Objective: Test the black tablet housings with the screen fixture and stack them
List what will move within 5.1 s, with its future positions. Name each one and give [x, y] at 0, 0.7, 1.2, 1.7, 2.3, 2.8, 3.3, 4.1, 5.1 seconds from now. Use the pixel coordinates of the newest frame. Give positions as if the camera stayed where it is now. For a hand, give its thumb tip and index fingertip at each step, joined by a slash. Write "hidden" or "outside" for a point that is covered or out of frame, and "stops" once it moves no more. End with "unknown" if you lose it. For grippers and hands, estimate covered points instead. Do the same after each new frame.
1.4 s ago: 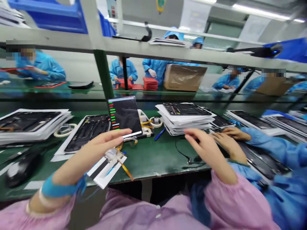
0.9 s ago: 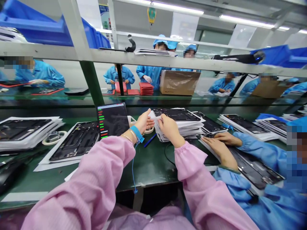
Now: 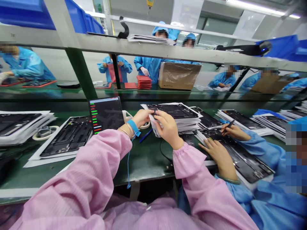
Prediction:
black tablet housing with paper sheet: [172, 112] [162, 179] [146, 170] [137, 171] [137, 171] [137, 171] [137, 171] [137, 171] [143, 177]
orange flex test cable: hidden hidden [101, 149] hidden hidden hidden hidden [114, 162] hidden
left hand: [155, 110]/[154, 110] [108, 172]/[113, 171] [102, 157]/[103, 161] [119, 158]/[121, 159] [121, 164]/[122, 165] [120, 164]/[122, 165] [122, 164]/[124, 165] [117, 132]/[117, 127] [149, 140]/[143, 146]
right hand: [155, 123]/[152, 122] [176, 151]/[174, 148] [159, 151]/[160, 146] [133, 164]/[131, 164] [125, 164]/[127, 164] [125, 164]/[128, 164] [129, 163]/[129, 164] [166, 161]/[167, 161] [177, 177]/[172, 167]

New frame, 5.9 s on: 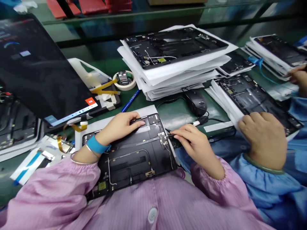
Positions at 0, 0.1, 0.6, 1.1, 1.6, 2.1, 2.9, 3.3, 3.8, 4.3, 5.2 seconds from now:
black tablet housing with paper sheet: [132, 153] [132, 154] [138, 155] [134, 154] [136, 155] [131, 158] [121, 162] [121, 162] [130, 153] [128, 155] [126, 155]
black charging cable plug: [171, 135] [170, 136] [171, 136] [168, 133] [168, 135] [169, 136] [168, 131] [166, 130] [167, 130] [172, 138] [168, 134]
right hand: [176, 135]/[169, 135] [176, 135]/[170, 136] [174, 134]/[170, 136] [171, 138]/[165, 133] [170, 136]/[165, 133] [170, 138]/[167, 135] [170, 134]/[166, 129] [169, 134]/[165, 128] [170, 132]/[164, 130] [176, 133]/[169, 129] [170, 133]/[167, 132]

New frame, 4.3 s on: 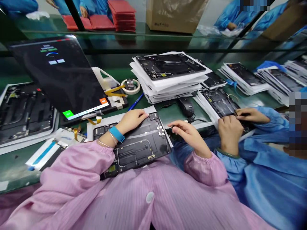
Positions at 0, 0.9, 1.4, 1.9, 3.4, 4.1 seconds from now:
black charging cable plug: [169, 130] [165, 128] [157, 126] [157, 127] [177, 126] [167, 117]
left hand: [149, 114]/[145, 120] [149, 114]/[145, 119] [56, 107]/[48, 104] [50, 104]/[48, 98] [144, 113]/[141, 117] [143, 112]/[141, 117]
right hand: [173, 127]/[167, 124] [167, 128]/[165, 128] [166, 126]/[164, 124] [166, 126]/[164, 123] [174, 138]/[172, 133] [175, 125]/[171, 121]

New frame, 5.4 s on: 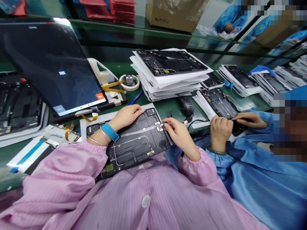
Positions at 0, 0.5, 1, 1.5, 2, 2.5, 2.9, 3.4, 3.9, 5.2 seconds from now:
black tablet housing with paper sheet: [130, 142] [131, 143] [130, 142] [131, 139] [138, 138] [132, 140] [132, 141] [132, 142] [132, 142] [134, 139]
black earphone cable: hidden hidden hidden hidden [169, 129] [169, 131] [187, 120] [170, 135] [170, 133] hidden
right hand: [166, 125]/[162, 123] [165, 126]/[161, 124] [165, 127]/[162, 117] [184, 109]/[186, 99] [168, 118]/[167, 117] [162, 123]/[166, 130] [206, 108]/[194, 113] [162, 124]/[161, 122] [171, 117]/[170, 111] [167, 125]/[167, 126]

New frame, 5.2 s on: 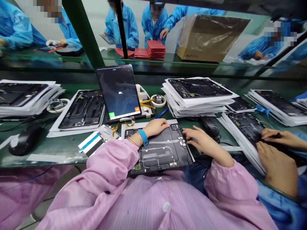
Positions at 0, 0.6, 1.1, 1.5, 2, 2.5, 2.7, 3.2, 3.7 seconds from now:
black tablet housing with paper sheet: [157, 149] [151, 152] [151, 152] [155, 150] [153, 150] [153, 151] [153, 151] [151, 148] [159, 149]
blue pen: [162, 113] [157, 118] [203, 130] [199, 133] [195, 132] [192, 133] [162, 124] [153, 121] [153, 121]
orange flex test cable: hidden [132, 143] [132, 143] [141, 143] [141, 144] [139, 144] [142, 143] [141, 142] [115, 129]
left hand: [169, 125]/[166, 127] [107, 111]/[110, 105] [113, 115]/[105, 114] [145, 149]/[140, 144] [146, 149]/[139, 145] [143, 145]/[140, 148] [140, 145]/[141, 147] [141, 141]/[140, 144] [113, 121]/[113, 120]
right hand: [189, 141]/[189, 143] [163, 115]/[161, 115] [195, 126]/[194, 122] [182, 131]/[184, 133] [181, 132]/[182, 135] [179, 128]/[178, 129] [169, 122]/[166, 121] [153, 126]/[155, 123] [163, 123]/[165, 122]

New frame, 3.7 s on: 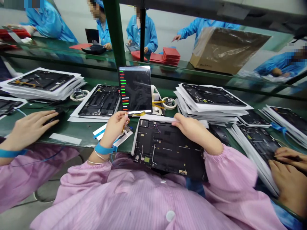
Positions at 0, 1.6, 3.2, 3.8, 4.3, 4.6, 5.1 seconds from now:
black tablet housing with paper sheet: [169, 147] [100, 101] stops
black tablet housing with paper sheet: [213, 95] [213, 95] [202, 143] [163, 141] [158, 139] stops
orange flex test cable: [128, 123] [146, 124] hidden [141, 118] [147, 134] [146, 134] [148, 131]
left hand: [129, 115]/[128, 114] [107, 90]/[104, 88] [155, 128]/[155, 129] [139, 120]/[137, 121] [148, 134]/[148, 136] [147, 134]/[147, 136] [148, 132]/[149, 133]
right hand: [174, 124]/[176, 123] [211, 116]/[208, 111] [223, 137]/[218, 136] [185, 135]/[183, 133] [155, 138]/[154, 139] [155, 137]/[157, 136] [156, 133]/[154, 134]

